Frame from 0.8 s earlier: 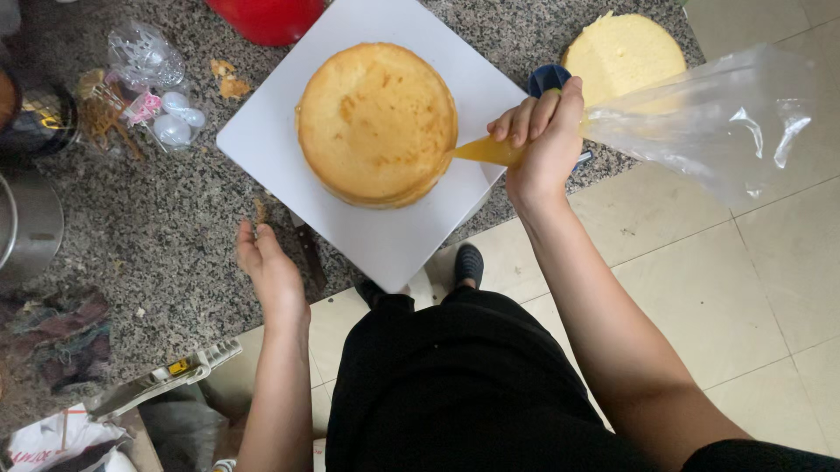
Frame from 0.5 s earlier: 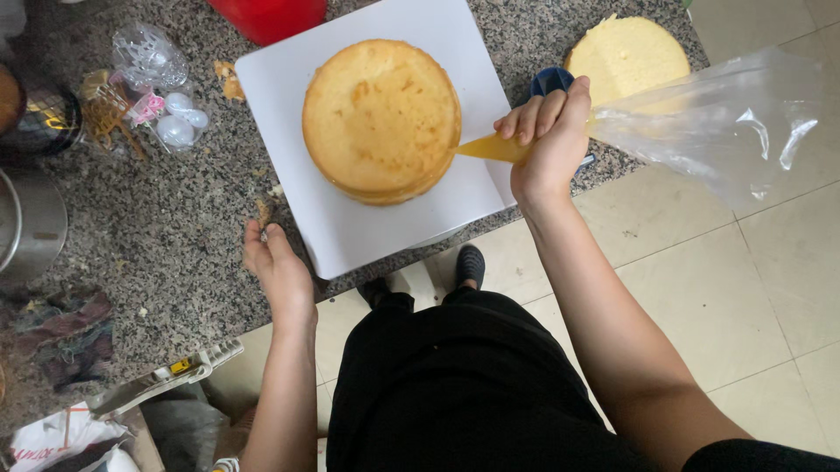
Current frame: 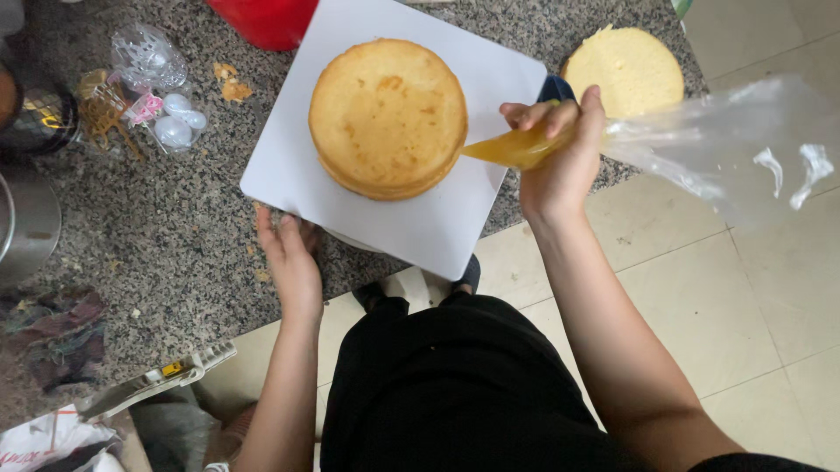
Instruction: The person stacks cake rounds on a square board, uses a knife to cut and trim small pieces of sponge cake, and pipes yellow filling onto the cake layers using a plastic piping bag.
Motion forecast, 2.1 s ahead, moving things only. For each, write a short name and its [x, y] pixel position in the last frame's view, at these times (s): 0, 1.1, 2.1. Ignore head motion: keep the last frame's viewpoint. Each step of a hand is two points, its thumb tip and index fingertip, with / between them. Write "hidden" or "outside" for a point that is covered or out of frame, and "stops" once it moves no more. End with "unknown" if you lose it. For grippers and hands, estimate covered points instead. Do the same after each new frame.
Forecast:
clear piping bag with yellow filling: [614, 136] [91, 219] [21, 239]
white square cake board: [391, 131] [319, 149] [339, 164]
stacked round sponge cake: [388, 118] [323, 134] [328, 147]
left hand: [285, 219]/[260, 201] [163, 249]/[176, 233] [231, 146]/[215, 124]
right hand: [600, 95]/[557, 139] [132, 220]/[136, 224] [447, 28]/[445, 26]

